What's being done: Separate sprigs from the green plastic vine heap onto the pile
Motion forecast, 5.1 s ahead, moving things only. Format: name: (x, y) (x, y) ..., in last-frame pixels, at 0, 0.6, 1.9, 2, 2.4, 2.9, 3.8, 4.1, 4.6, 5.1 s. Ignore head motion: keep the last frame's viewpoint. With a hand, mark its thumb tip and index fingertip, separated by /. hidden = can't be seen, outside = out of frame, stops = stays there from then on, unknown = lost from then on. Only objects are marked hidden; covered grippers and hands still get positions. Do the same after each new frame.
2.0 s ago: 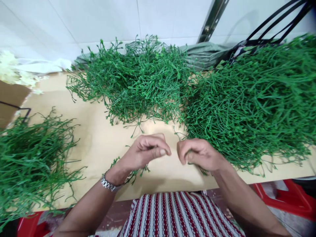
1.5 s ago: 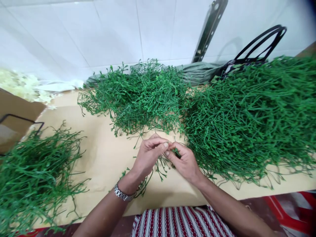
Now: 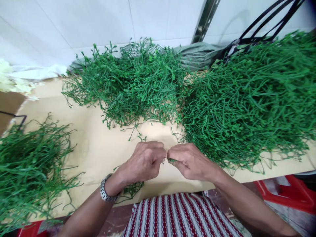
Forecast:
tangled green plastic vine: (136, 184) (136, 179) (137, 182) (135, 182) (134, 182) (136, 176) (134, 179) (133, 185) (136, 183) (136, 183)
small bunch of green plastic sprigs: (172, 161) (173, 143) (169, 149) (168, 149) (166, 157) (175, 137) (170, 145) (166, 151) (168, 148) (165, 154)
left hand: (161, 156)/(159, 168) (162, 144)/(159, 144) (159, 147)/(160, 150) (157, 148)/(160, 151) (159, 154)/(155, 159) (159, 142)/(158, 145) (160, 149)/(157, 151) (153, 149)/(157, 154) (156, 147)/(157, 151) (157, 152)/(152, 161)
right hand: (174, 161)/(175, 167) (165, 141)/(162, 144) (163, 148)/(164, 152) (164, 149)/(165, 152) (172, 152)/(171, 160) (167, 138)/(166, 145) (160, 146)/(160, 148) (161, 151)/(159, 153) (162, 146)/(161, 150) (166, 152)/(165, 158)

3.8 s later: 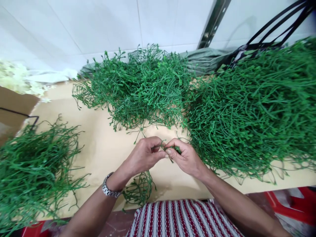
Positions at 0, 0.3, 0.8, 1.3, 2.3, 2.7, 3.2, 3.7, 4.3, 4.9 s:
tangled green plastic vine: (141, 182) (140, 189) (143, 187) (143, 187) (145, 187) (145, 191) (150, 183) (147, 181) (152, 181) (156, 183)
small bunch of green plastic sprigs: (177, 150) (173, 156) (175, 153) (172, 159) (204, 144) (179, 162) (200, 159) (174, 154) (177, 153) (175, 159)
left hand: (167, 153)/(164, 155) (160, 153)/(163, 158) (163, 151)/(164, 155) (163, 157)/(159, 165) (167, 157)/(165, 164) (169, 162)/(166, 172) (169, 152)/(166, 156) (170, 137)/(168, 143) (162, 150)/(160, 153) (164, 157)/(161, 163)
right hand: (167, 150)/(167, 152) (168, 155)/(166, 157) (169, 151)/(167, 154) (173, 156)/(172, 163) (186, 143)/(181, 142) (168, 170)/(170, 171) (196, 161)/(191, 170) (164, 155)/(163, 152) (164, 156)/(165, 154) (166, 162)/(166, 162)

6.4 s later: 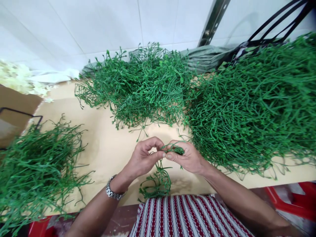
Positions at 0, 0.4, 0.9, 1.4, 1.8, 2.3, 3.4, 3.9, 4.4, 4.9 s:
tangled green plastic vine: (158, 179) (155, 183) (155, 179) (155, 175) (156, 173) (160, 174) (163, 174) (171, 175) (172, 181) (166, 173)
small bunch of green plastic sprigs: (177, 150) (176, 158) (178, 155) (182, 148) (173, 147) (174, 151) (176, 151) (178, 158) (185, 161) (183, 143)
left hand: (167, 153)/(163, 154) (162, 154)/(162, 166) (168, 161)/(169, 167) (162, 150)/(162, 149) (165, 144)/(168, 143) (166, 153)/(162, 153) (164, 155)/(167, 156) (168, 156)/(164, 166) (174, 164)/(164, 170) (172, 150)/(175, 153)
right hand: (164, 155)/(165, 157) (166, 161)/(172, 164) (168, 162)/(171, 166) (173, 146)/(172, 151) (159, 150)/(165, 152) (164, 151)/(163, 153) (166, 155)/(169, 156) (170, 164)/(175, 163) (176, 168)/(183, 171) (174, 142)/(174, 148)

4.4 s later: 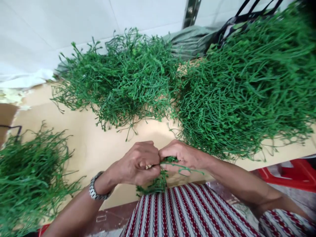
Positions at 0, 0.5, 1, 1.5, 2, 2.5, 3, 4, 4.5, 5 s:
tangled green plastic vine: (156, 183) (150, 175) (151, 179) (150, 174) (150, 169) (146, 170) (145, 174) (143, 178) (146, 178) (147, 179)
small bunch of green plastic sprigs: (170, 159) (166, 141) (165, 148) (163, 144) (162, 141) (166, 141) (168, 137) (165, 139) (164, 143) (165, 147)
left hand: (158, 164)/(146, 173) (154, 151)/(160, 152) (154, 153)/(156, 152) (152, 144)/(150, 145) (148, 138)/(146, 142) (145, 136)/(143, 137) (147, 138)/(150, 137) (150, 144)/(151, 143) (156, 142)/(153, 146) (155, 150)/(156, 149)
right hand: (161, 168)/(169, 169) (157, 141)/(159, 147) (153, 154)/(155, 154) (150, 150)/(154, 152) (148, 146)/(152, 148) (153, 142)/(155, 145) (158, 137)/(156, 140) (154, 143)/(156, 145) (151, 154)/(157, 152) (153, 150)/(161, 157)

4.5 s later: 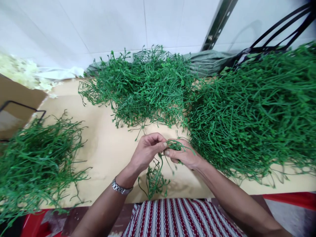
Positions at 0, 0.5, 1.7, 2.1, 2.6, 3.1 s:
small bunch of green plastic sprigs: (175, 146) (176, 151) (172, 154) (178, 157) (168, 149) (171, 154)
left hand: (170, 144)/(166, 147) (167, 151)/(167, 151) (156, 155)/(162, 160) (161, 161)/(161, 169) (160, 150)/(159, 147) (160, 148)/(158, 153)
right hand: (163, 154)/(167, 154) (165, 150)/(171, 159) (167, 155)/(169, 160) (165, 161)/(173, 170) (156, 151)/(155, 151) (159, 156)/(160, 160)

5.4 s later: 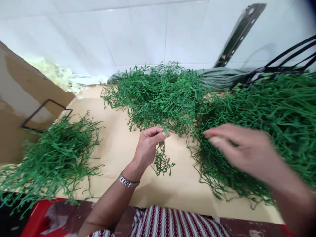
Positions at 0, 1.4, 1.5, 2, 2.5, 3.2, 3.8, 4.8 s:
tangled green plastic vine: (162, 157) (163, 173) (164, 174) (163, 174) (164, 176) (167, 175) (166, 174) (172, 175)
left hand: (168, 134)/(166, 139) (170, 156)/(168, 160) (170, 156)/(168, 161) (166, 156)/(169, 159) (167, 159)/(170, 162) (166, 161)/(168, 167) (165, 161)/(167, 166) (174, 169)/(169, 179)

